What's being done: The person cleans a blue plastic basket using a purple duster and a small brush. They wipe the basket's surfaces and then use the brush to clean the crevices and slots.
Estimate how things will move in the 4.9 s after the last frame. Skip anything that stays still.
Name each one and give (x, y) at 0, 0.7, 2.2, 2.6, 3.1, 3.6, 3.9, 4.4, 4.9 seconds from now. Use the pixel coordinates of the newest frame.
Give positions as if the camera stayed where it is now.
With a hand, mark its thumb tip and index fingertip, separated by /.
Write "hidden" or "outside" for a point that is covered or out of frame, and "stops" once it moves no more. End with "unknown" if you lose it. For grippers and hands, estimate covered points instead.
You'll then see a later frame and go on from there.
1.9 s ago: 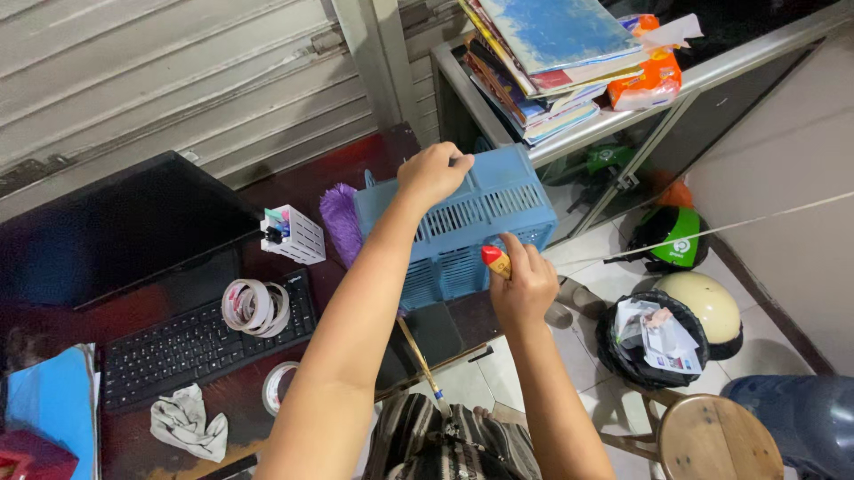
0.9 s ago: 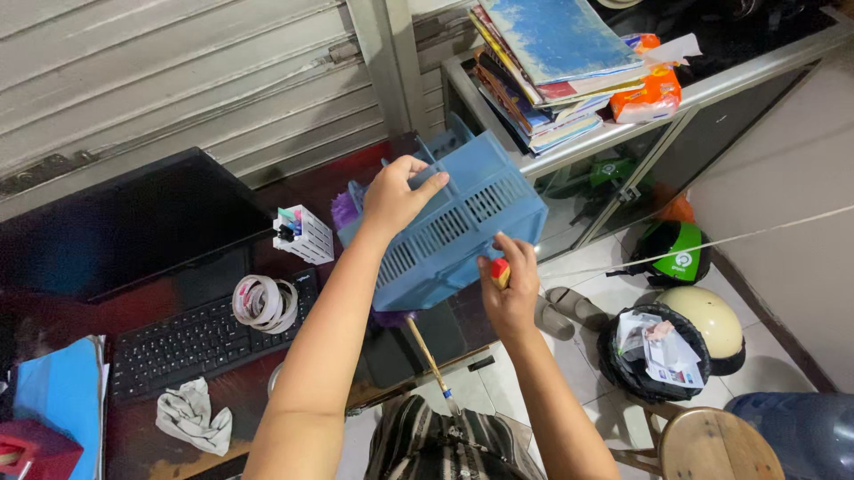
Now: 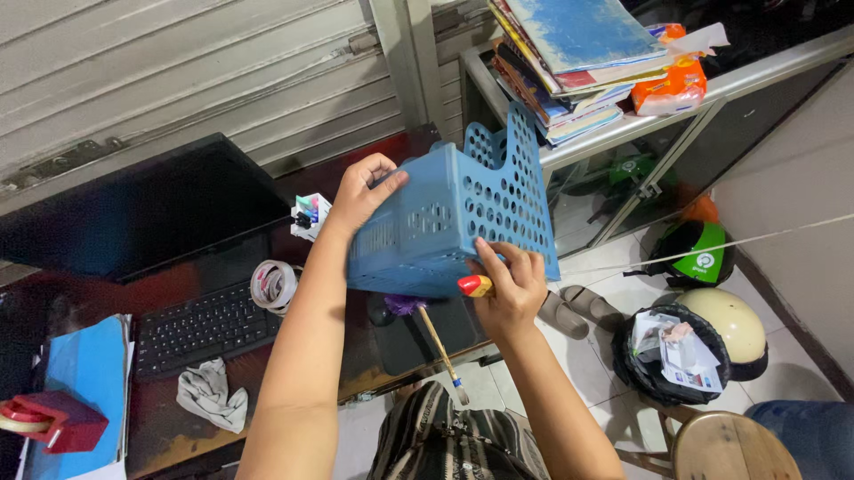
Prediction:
blue plastic basket: (451, 220) (441, 220) (477, 223) (479, 221) (480, 226) (475, 224) stops
wooden paintbrush with red tip: (483, 285) (534, 269) (517, 258) (531, 267) (540, 253) (560, 243) stops
left hand: (404, 178)/(397, 181) (433, 177)/(417, 180) (500, 192)/(488, 174) (507, 196)/(488, 176) (507, 199)/(491, 175) (502, 190)/(493, 183) (500, 190)/(497, 184) stops
right hand: (471, 261)/(479, 241) (512, 253)/(523, 243) (512, 260)/(525, 231) (514, 250)/(528, 235) (529, 245)/(528, 221) (520, 230)/(521, 222) stops

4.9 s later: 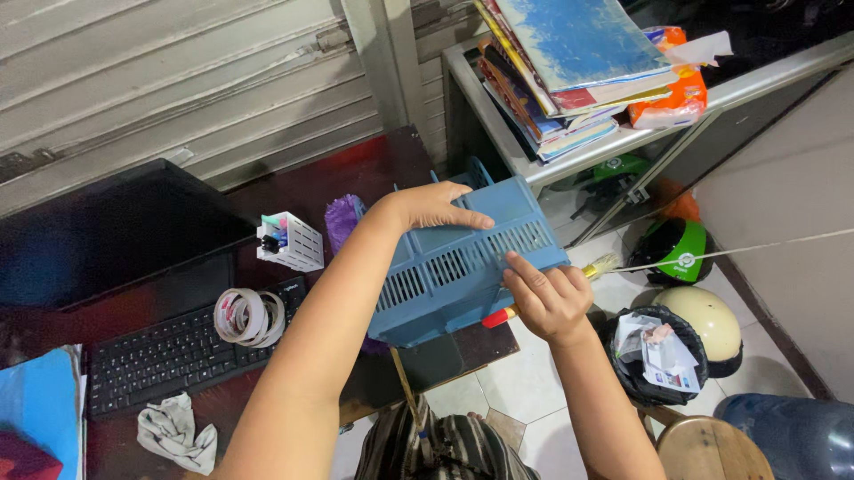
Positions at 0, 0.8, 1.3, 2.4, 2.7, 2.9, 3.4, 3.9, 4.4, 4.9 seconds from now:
blue plastic basket: (460, 260) (459, 264) (456, 268) (440, 263) (432, 264) (431, 263) (431, 263) (433, 266) (435, 264) (432, 255)
wooden paintbrush with red tip: (550, 292) (509, 319) (511, 325) (500, 329) (511, 324) (504, 327) (499, 331) (502, 331) (514, 330) (552, 334)
left hand: (488, 227)/(483, 217) (490, 226)/(483, 219) (488, 233)/(482, 203) (466, 234)/(488, 208) (460, 236)/(476, 206) (459, 237)/(475, 207) (458, 231)/(475, 209) (462, 212)/(478, 212) (463, 212)/(468, 177) (461, 311)/(462, 246)
right hand: (505, 272)/(510, 270) (499, 320)/(507, 278) (493, 324)/(508, 285) (497, 288)/(504, 285) (502, 289)/(505, 284) (498, 290)/(502, 286) (496, 291)/(502, 285) (495, 292)/(516, 290) (510, 291)/(534, 275) (561, 294)/(559, 286)

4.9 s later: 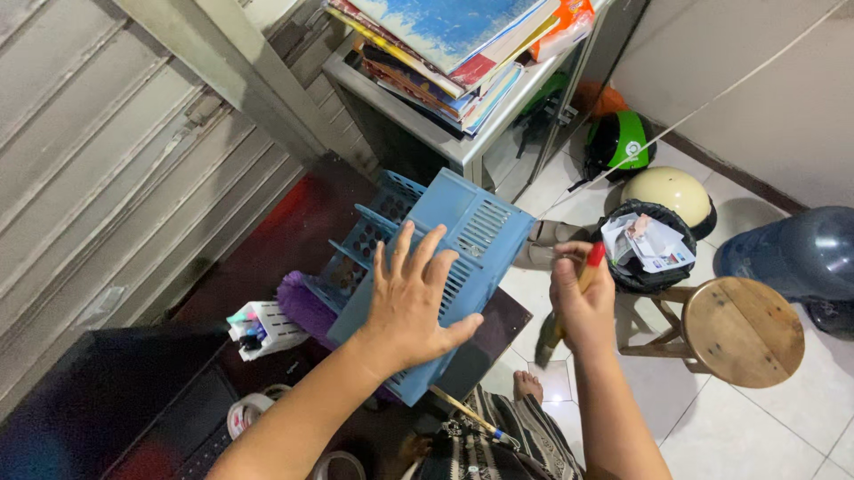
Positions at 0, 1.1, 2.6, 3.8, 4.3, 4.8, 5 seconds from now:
wooden paintbrush with red tip: (571, 301) (254, 397) (316, 376) (396, 271) (427, 226) stops
pen with blue cap: hidden hidden hidden (519, 312) (516, 277) (499, 269) (495, 266)
left hand: (477, 319)/(451, 254) (292, 410)/(271, 377) (337, 382)/(302, 363) (404, 301)/(378, 278) (435, 251)/(408, 231) stops
right hand: (565, 259)/(559, 250) (298, 423)/(274, 383) (222, 330)/(216, 326) (539, 331)/(533, 313) (529, 293)/(526, 278) (503, 278)/(505, 267) (499, 274)/(502, 265)

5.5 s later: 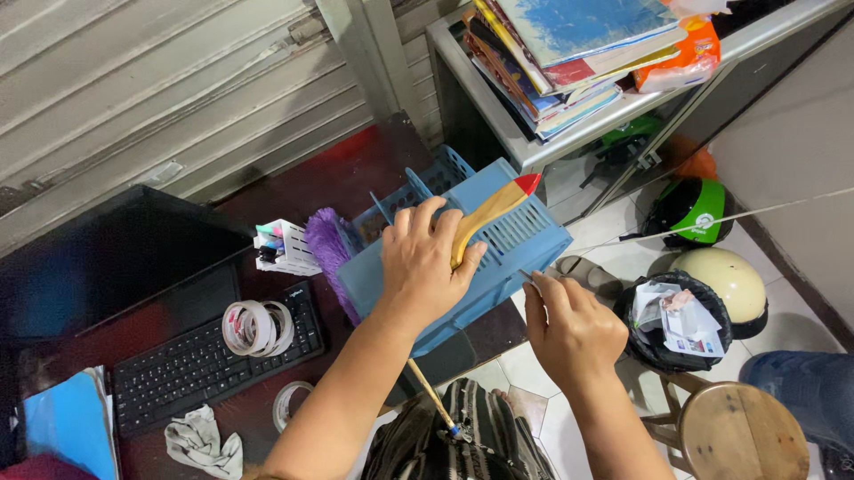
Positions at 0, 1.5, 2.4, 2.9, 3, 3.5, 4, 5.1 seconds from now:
pen with blue cap: (530, 279) (531, 278) (533, 274) (533, 276) (530, 275) (531, 281) (544, 321) (515, 338)
left hand: (487, 249)/(460, 218) (492, 287)/(464, 222) (492, 289)/(465, 222) (492, 290)/(465, 225) (493, 290)/(464, 225) (491, 293)/(467, 223) (495, 291)/(464, 226) (496, 287)/(457, 225)
right hand: (529, 283)/(539, 275) (530, 282)/(540, 270) (532, 281)/(540, 271) (531, 280)/(536, 268) (530, 283)/(538, 271) (531, 287)/(541, 277) (546, 318)/(563, 315) (513, 296)/(512, 278)

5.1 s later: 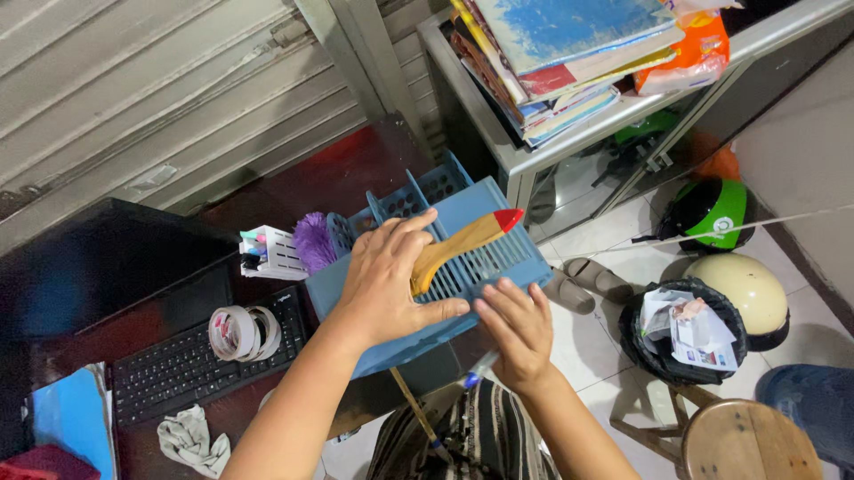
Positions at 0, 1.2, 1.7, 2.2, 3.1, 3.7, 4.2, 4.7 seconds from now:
blue plastic basket: (424, 267) (434, 279) (437, 274) (435, 288) (445, 272) stops
wooden paintbrush with red tip: (450, 248) (461, 248) (466, 247) (455, 250) (187, 376) (211, 332) (202, 328) (286, 391)
pen with blue cap: (486, 364) (512, 294) (510, 299) (535, 343) (298, 321) (252, 303) (208, 285) (218, 282)
left hand: (465, 311)/(428, 242) (474, 324)/(440, 233) (475, 326)/(441, 233) (472, 286)/(433, 241) (195, 380)/(212, 359) (217, 338)/(234, 329) (196, 337)/(227, 319) (282, 392)/(320, 348)
right hand: (486, 318)/(485, 299) (488, 309)/(503, 283) (499, 307)/(503, 285) (512, 346)/(519, 317) (298, 353)/(291, 318) (292, 255)/(296, 252) (197, 296)/(199, 272) (260, 405)/(261, 371)

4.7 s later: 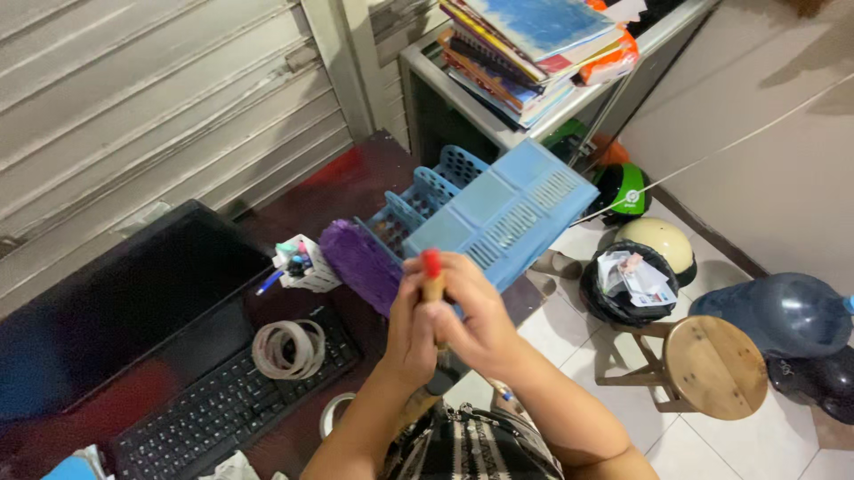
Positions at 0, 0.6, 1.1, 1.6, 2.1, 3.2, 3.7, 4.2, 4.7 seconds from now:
blue plastic basket: (487, 220) (487, 220) (482, 226) (454, 206) (446, 195) (475, 221) (459, 228) (454, 237) (456, 236)
wooden paintbrush with red tip: (434, 300) (664, 221) (679, 207) (550, 198) (534, 183) (598, 173) (579, 191) (565, 205) (566, 199)
left hand: (427, 304)/(437, 274) (526, 261)/(500, 222) (506, 260)/(500, 200) (460, 220)/(456, 160) (444, 186)/(438, 131) (395, 208)/(368, 180) (375, 206)/(337, 178) (446, 199)/(404, 161) (424, 193)/(383, 168)
right hand: (427, 305)/(419, 279) (635, 209)/(629, 206) (664, 194)/(657, 184) (548, 188)/(543, 175) (524, 171)/(529, 164) (581, 168)/(600, 161) (560, 186)/(580, 179) (547, 195)/(566, 194) (547, 189)/(562, 186)

